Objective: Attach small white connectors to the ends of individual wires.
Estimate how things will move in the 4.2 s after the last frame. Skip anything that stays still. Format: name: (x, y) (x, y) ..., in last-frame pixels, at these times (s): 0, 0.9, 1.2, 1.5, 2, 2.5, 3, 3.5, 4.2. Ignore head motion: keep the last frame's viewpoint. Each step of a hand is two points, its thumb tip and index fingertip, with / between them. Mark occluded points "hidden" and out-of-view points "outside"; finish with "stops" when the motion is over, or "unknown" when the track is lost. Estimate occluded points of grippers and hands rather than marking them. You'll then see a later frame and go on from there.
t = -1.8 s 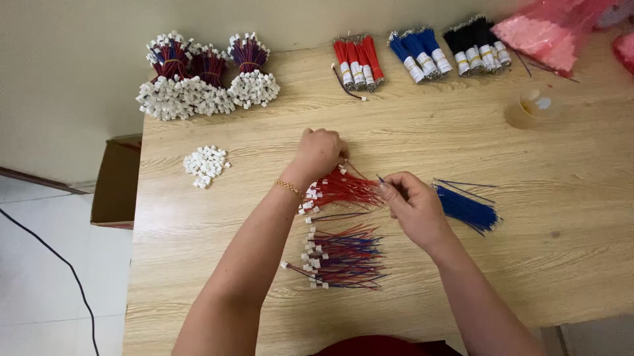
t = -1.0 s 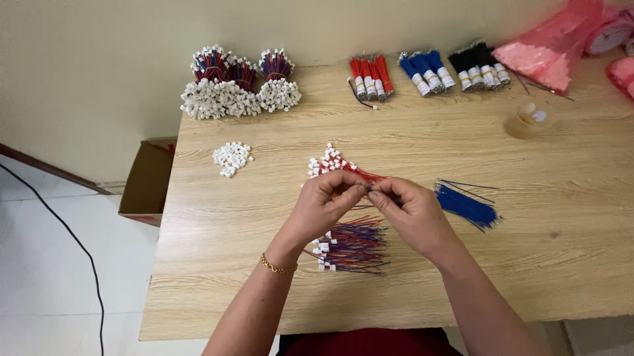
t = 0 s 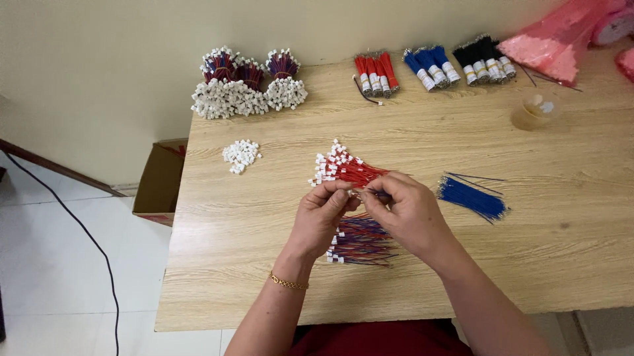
small bunch of blue wires: (379, 196) (365, 201) (371, 196) (378, 191) (388, 182) (396, 175) (384, 185) (382, 186) (372, 188)
red wire with white connector: hidden hidden hidden hidden hidden (355, 145) (351, 177) (351, 182) (352, 187)
left hand: (346, 190)/(350, 185) (349, 204)/(350, 196) (335, 157)/(338, 150) (351, 159)/(352, 157) (354, 161)/(352, 158) (344, 142)/(344, 137) (347, 170)/(356, 167) (346, 175)/(354, 173) (346, 175)/(352, 175)
right hand: (363, 193)/(365, 194) (357, 203)/(358, 199) (357, 220)/(361, 221) (376, 187)/(374, 182) (386, 180)/(381, 178) (383, 175)/(384, 172) (370, 179)/(371, 182) (368, 184)/(372, 186) (359, 182)/(362, 185)

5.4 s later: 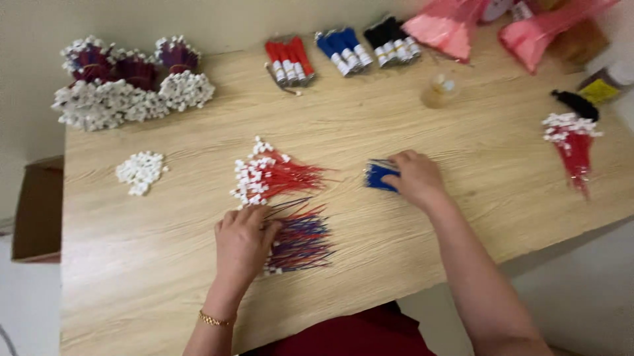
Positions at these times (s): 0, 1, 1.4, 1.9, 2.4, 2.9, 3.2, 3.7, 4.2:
small bunch of blue wires: hidden (398, 158) (395, 159) (318, 212) (331, 196) (320, 176) (308, 171) (318, 194) (290, 222)
red wire with white connector: hidden hidden hidden hidden hidden hidden hidden (289, 201) (276, 212)
left hand: (280, 226)/(269, 211) (393, 225)/(392, 185) (379, 203)/(376, 168) (295, 223)/(290, 199) (267, 152)/(266, 144) (272, 146)/(269, 143) (267, 165)/(270, 161) (285, 205)/(288, 198) (272, 217)/(269, 202)
right hand: (386, 179)/(390, 161) (402, 158)/(402, 156) (399, 161)/(393, 160) (320, 214)/(315, 216) (327, 201)/(327, 200) (320, 180)/(318, 179) (306, 175)/(304, 173) (303, 200)/(301, 196) (275, 225)/(273, 222)

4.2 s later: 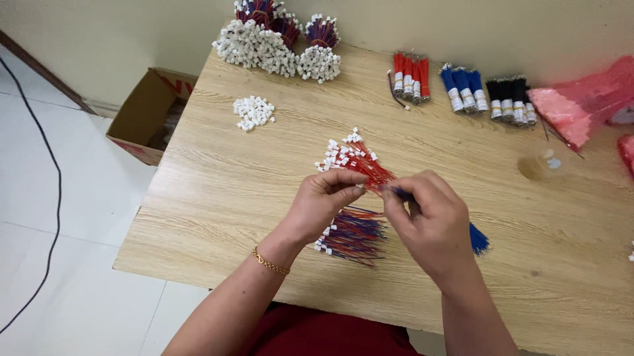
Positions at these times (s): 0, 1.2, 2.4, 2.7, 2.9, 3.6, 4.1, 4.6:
small bunch of blue wires: (401, 194) (390, 195) (416, 174) (411, 169) (417, 163) (410, 193) (418, 197) (407, 194)
red wire with white connector: hidden hidden hidden hidden (373, 138) (382, 186) (382, 189) (377, 188)
left hand: (362, 189)/(365, 176) (363, 193)/(363, 181) (369, 140)/(366, 142) (368, 144)/(368, 143) (374, 142)/(375, 141) (386, 194)/(385, 182) (380, 189)/(383, 185) (370, 185)/(378, 178)
right hand: (386, 190)/(386, 186) (375, 196)/(378, 193) (416, 178)/(411, 180) (410, 173)/(406, 173) (416, 170)/(413, 168) (400, 187)/(394, 186) (397, 194)/(398, 190) (392, 192)/(393, 191)

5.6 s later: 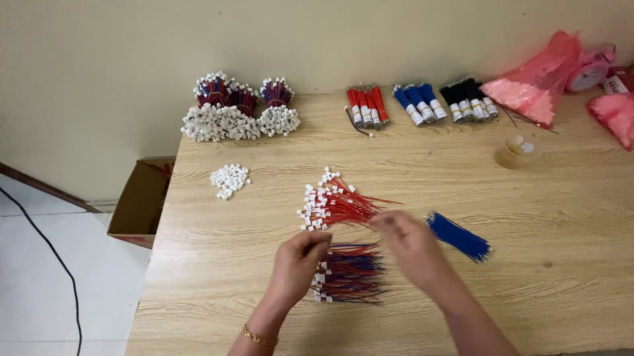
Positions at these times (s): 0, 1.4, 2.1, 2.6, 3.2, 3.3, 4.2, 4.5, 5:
small bunch of blue wires: hidden (396, 215) (382, 234) (380, 236) (370, 230) (367, 229) (390, 200) (393, 205) (386, 205)
red wire with white connector: hidden (372, 211) (348, 234) (355, 235) (352, 231) (350, 228) hidden hidden hidden
left hand: (327, 245)/(332, 236) (371, 213)/(374, 212) (347, 234)/(353, 222) (348, 235)/(352, 226) (345, 233)/(349, 224) (345, 231)/(349, 222) (352, 186)/(354, 184) (351, 185)/(351, 190) (358, 191)/(359, 186)
right hand: (373, 221)/(369, 226) (382, 214)/(379, 215) (366, 235)/(369, 230) (367, 236)/(370, 232) (359, 233)/(364, 230) (355, 231)/(361, 229) (391, 204)/(385, 199) (393, 208)/(391, 206) (385, 207)/(382, 203)

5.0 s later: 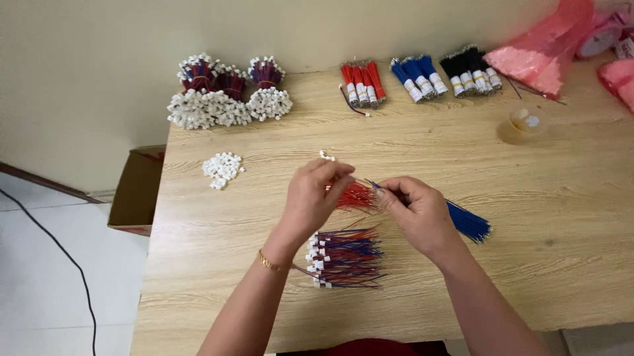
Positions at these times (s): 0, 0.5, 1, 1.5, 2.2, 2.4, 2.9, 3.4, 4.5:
small bunch of blue wires: (382, 190) (390, 212) (379, 217) (377, 217) (396, 194) (400, 189) (383, 193) (374, 214) (371, 225)
red wire with white connector: hidden (362, 209) (347, 209) (350, 214) hidden hidden hidden hidden hidden
left hand: (352, 178)/(354, 172) (359, 209)/(361, 203) (339, 205)/(348, 199) (344, 210)/(350, 201) (319, 232)/(322, 229) (325, 192)/(326, 184) (340, 187)/(340, 181) (340, 206)/(345, 198) (342, 211)/(346, 205)
right hand: (381, 193)/(378, 188) (373, 215)/(373, 211) (361, 220)/(364, 219) (361, 220)/(364, 219) (388, 206)/(384, 203) (399, 194)/(396, 196) (382, 190)/(376, 186) (359, 212)/(360, 215) (359, 221)/(364, 224)

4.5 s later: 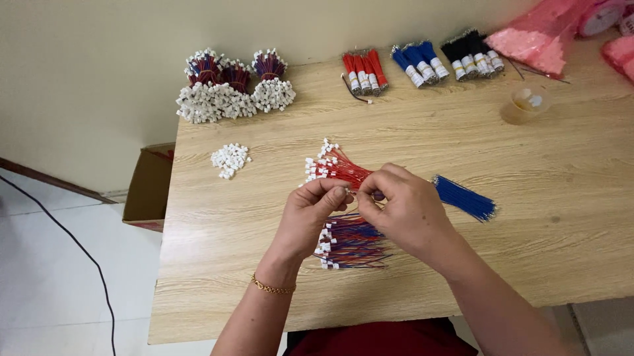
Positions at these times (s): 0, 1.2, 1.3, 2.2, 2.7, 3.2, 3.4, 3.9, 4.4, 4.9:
small bunch of blue wires: hidden hidden hidden (474, 168) (490, 142) (419, 190) (391, 209) (398, 204) (398, 198) (360, 196)
left hand: (344, 187)/(349, 182) (326, 222)/(328, 220) (329, 217)/(330, 214) (454, 235)/(453, 191) (458, 237)/(452, 192) (408, 199)/(397, 165) (364, 200)/(360, 180) (321, 187)/(317, 178) (327, 185)/(325, 181) (332, 206)/(330, 198)
right hand: (360, 193)/(365, 196) (445, 195)/(456, 181) (445, 195)/(454, 188) (463, 173)/(465, 167) (485, 148)/(478, 153) (406, 218)/(396, 216) (388, 211)/(380, 208) (388, 211)/(388, 208) (387, 203)/(386, 204) (345, 203)/(349, 199)

